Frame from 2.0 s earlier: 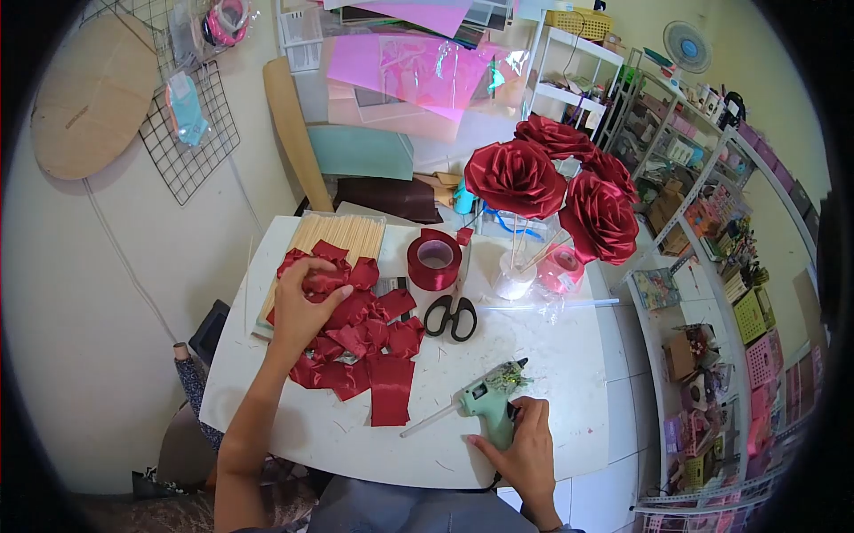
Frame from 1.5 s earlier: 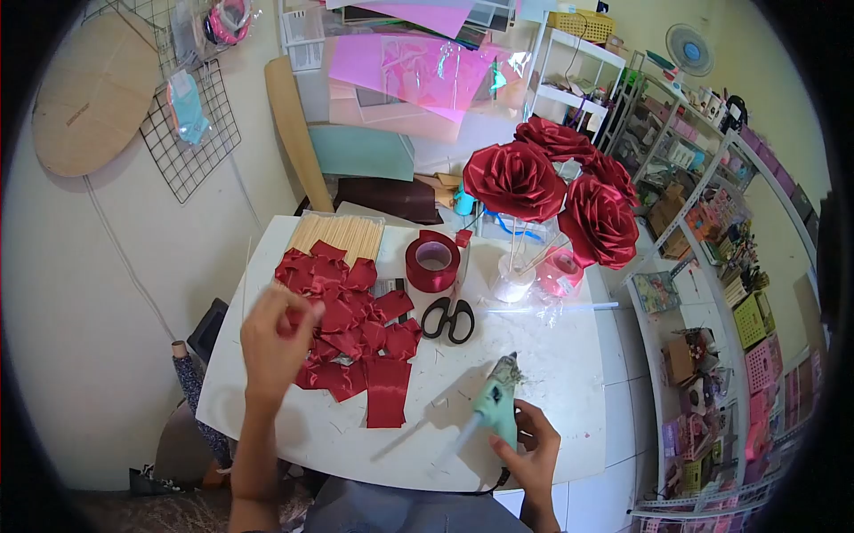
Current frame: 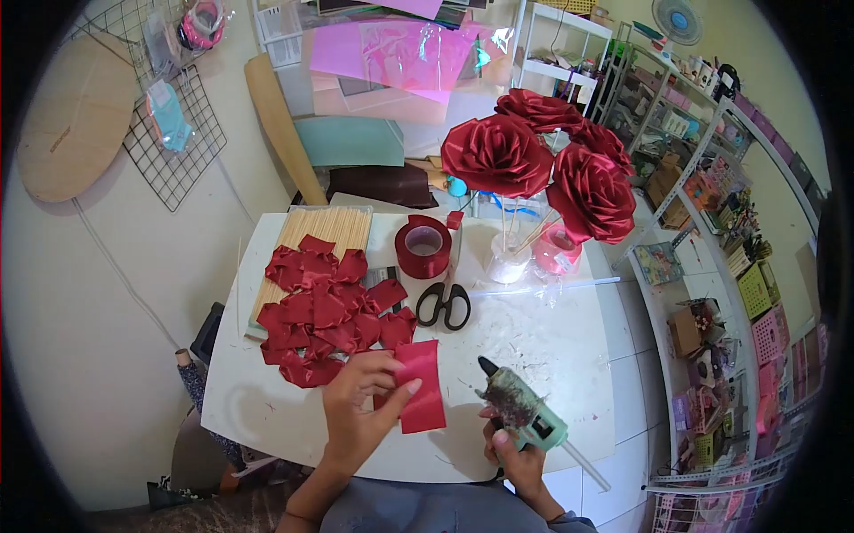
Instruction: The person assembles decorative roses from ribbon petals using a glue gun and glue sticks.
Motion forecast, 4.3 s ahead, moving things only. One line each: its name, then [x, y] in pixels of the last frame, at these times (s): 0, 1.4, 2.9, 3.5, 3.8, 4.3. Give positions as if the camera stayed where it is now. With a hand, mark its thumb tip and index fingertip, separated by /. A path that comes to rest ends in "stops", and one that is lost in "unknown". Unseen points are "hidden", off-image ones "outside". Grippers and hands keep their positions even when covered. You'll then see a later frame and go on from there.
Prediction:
mint green hot glue gun: [523, 409] [521, 410] [522, 377] [505, 369] stops
red satin ribbon piece: [420, 386] [434, 388] [401, 378] [450, 416] [446, 419] [444, 425]
left hand: [407, 382]/[389, 354] [431, 390]/[428, 362] [403, 393]/[377, 336] [442, 423]/[445, 381] [442, 426]/[445, 380] [442, 432]/[444, 385]
right hand: [489, 434]/[486, 414] [488, 430]/[487, 415] [517, 401]/[540, 377] [475, 408]/[479, 383] [476, 416]/[469, 398] [469, 423]/[459, 406]

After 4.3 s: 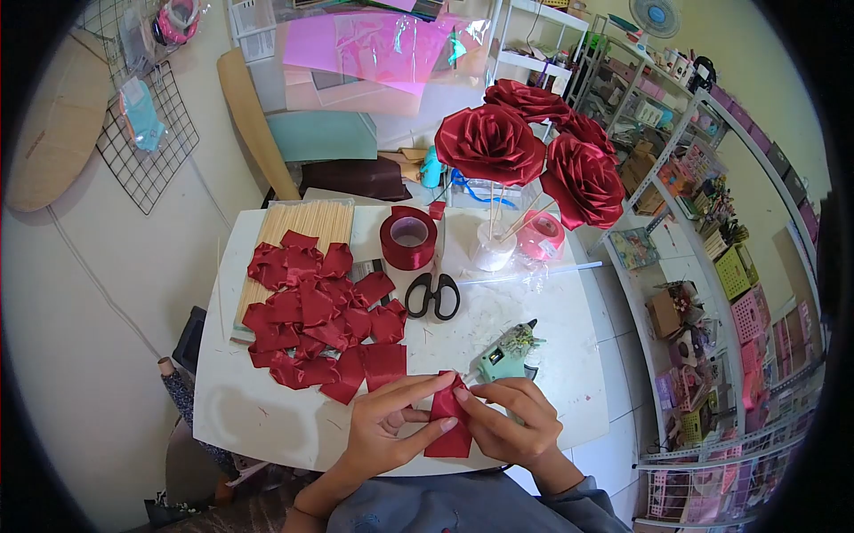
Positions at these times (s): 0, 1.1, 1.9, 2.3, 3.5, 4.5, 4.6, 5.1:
red satin ribbon piece: [450, 416] [453, 426] [450, 422] [451, 420] [440, 392] [426, 385] [432, 387] [439, 397]
right hand: [473, 411]/[465, 395] [466, 405]/[488, 367] [464, 402]/[462, 396] [460, 400]/[460, 393] [450, 423]/[466, 410] [475, 414]/[462, 399] [457, 415]/[446, 407] [449, 412]/[448, 422]

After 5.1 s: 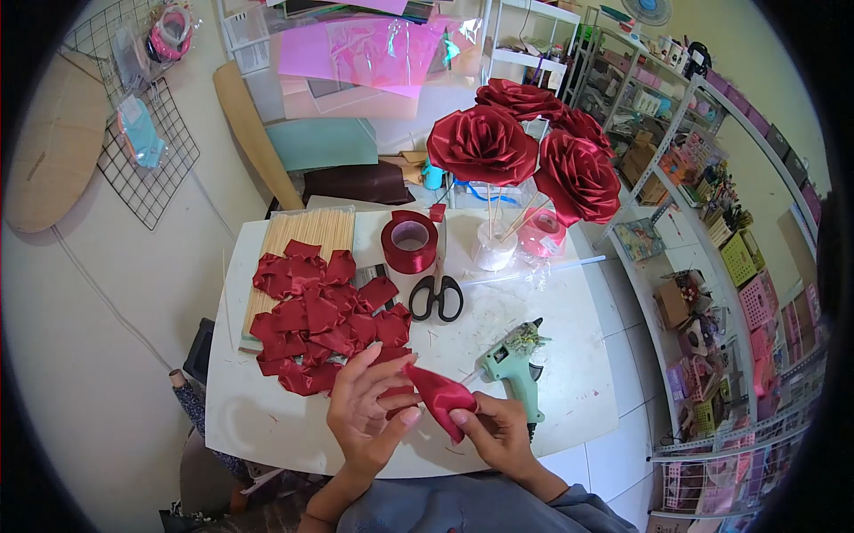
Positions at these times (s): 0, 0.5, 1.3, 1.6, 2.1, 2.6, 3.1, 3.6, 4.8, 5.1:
mint green hot glue gun: [510, 360] [510, 360] [510, 360] [509, 360] [538, 377] [482, 404] [479, 406] [501, 392] [509, 361] [504, 357]
red satin ribbon piece: [443, 398] [440, 401] [449, 403] [419, 382] [404, 383] [412, 374] [415, 373] [421, 379] [418, 390] [437, 399]
left hand: [415, 412]/[370, 346] [420, 396]/[390, 353] [446, 413]/[439, 378] [420, 392]/[406, 353] [401, 383]/[395, 351] [404, 384]/[403, 355] [406, 387]/[408, 358] [406, 389]/[405, 358] [401, 394]/[387, 352] [424, 407]/[422, 364]
right hand: [453, 413]/[454, 423] [463, 416]/[455, 414] [475, 407]/[493, 383] [502, 404]/[538, 367] [512, 414]/[509, 390] [457, 430]/[464, 412] [450, 429]/[462, 413] [474, 413]/[480, 400] [509, 384]/[533, 359] [480, 439]/[476, 424]

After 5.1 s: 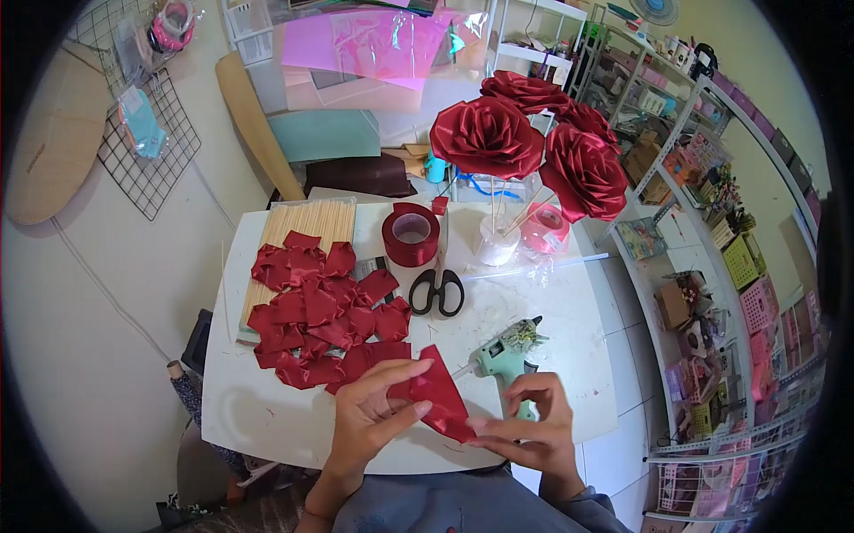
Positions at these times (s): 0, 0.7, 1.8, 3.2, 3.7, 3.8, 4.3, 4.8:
red satin ribbon piece: [436, 396] [449, 401] [449, 407] [439, 401] [445, 411] [440, 412] [433, 411] [436, 418]
left hand: [423, 404]/[421, 360] [437, 415]/[444, 382] [437, 417]/[443, 391] [413, 396]/[412, 374] [426, 406]/[430, 395] [425, 403]/[424, 394] [425, 401]/[415, 383] [426, 404]/[414, 387]
right hand: [479, 437]/[475, 423] [458, 436]/[476, 405] [458, 424]/[477, 390] [454, 424]/[451, 422] [452, 430]/[451, 428] [450, 432]/[449, 430] [441, 432]/[442, 429] [452, 423]/[452, 406]

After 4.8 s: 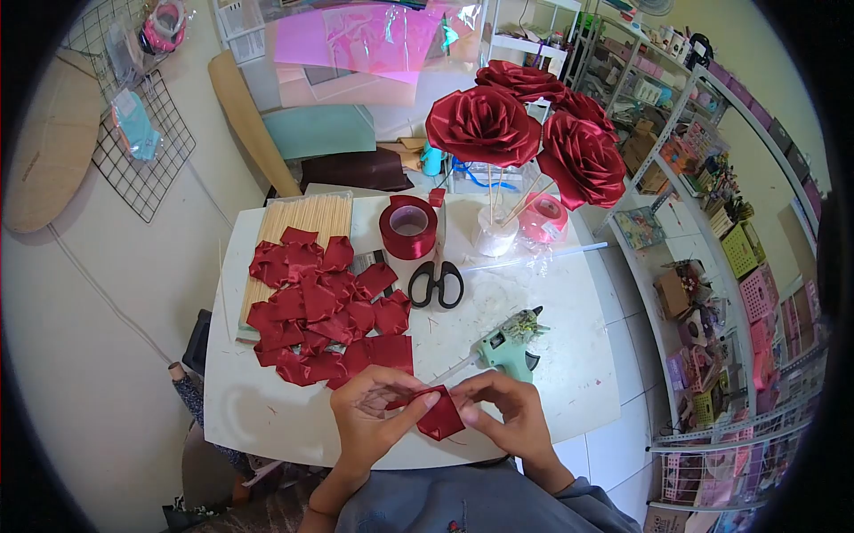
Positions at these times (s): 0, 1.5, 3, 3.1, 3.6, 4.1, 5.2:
mint green hot glue gun: [507, 346] [507, 346] [506, 351] [506, 351] [525, 351] [547, 352] [523, 375]
red satin ribbon piece: [439, 412] [463, 385] [292, 313] [291, 312] [280, 306] hidden hidden
red satin ribbon piece: [391, 352] [391, 352] [391, 352] [391, 352] [391, 352] [391, 352] [404, 373]
left hand: [428, 398]/[416, 381] [440, 404]/[424, 368] [298, 309]/[293, 303] [296, 310]/[292, 301] [223, 312]/[188, 277] [288, 274]/[239, 207] [395, 362]/[376, 345]
right hand: [455, 416]/[455, 399] [461, 392]/[463, 383] [497, 389]/[533, 356] [499, 386]/[533, 354] [516, 383]/[530, 352] [531, 387]/[538, 356] [496, 407]/[491, 393]

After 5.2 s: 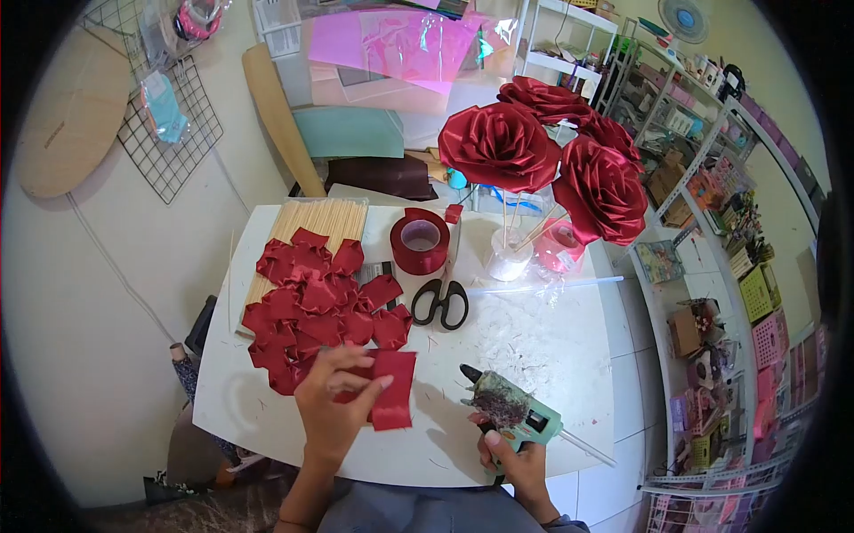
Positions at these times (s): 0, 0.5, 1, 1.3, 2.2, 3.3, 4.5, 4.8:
mint green hot glue gun: [514, 408] [498, 417] [497, 418] [514, 418] [469, 434] [494, 379] stops
red satin ribbon piece: [392, 390] [427, 406] [417, 398] [410, 393] [398, 386] [450, 426] [439, 434] [440, 444]
left hand: [385, 378]/[368, 359] [422, 401]/[419, 383] unknown
right hand: [482, 437]/[480, 421] [467, 439]/[470, 427] [465, 440]/[470, 428] [481, 439]/[482, 424] [444, 455]/[464, 447] [477, 418]/[489, 395] [475, 434]/[480, 409] [460, 422]/[480, 376]

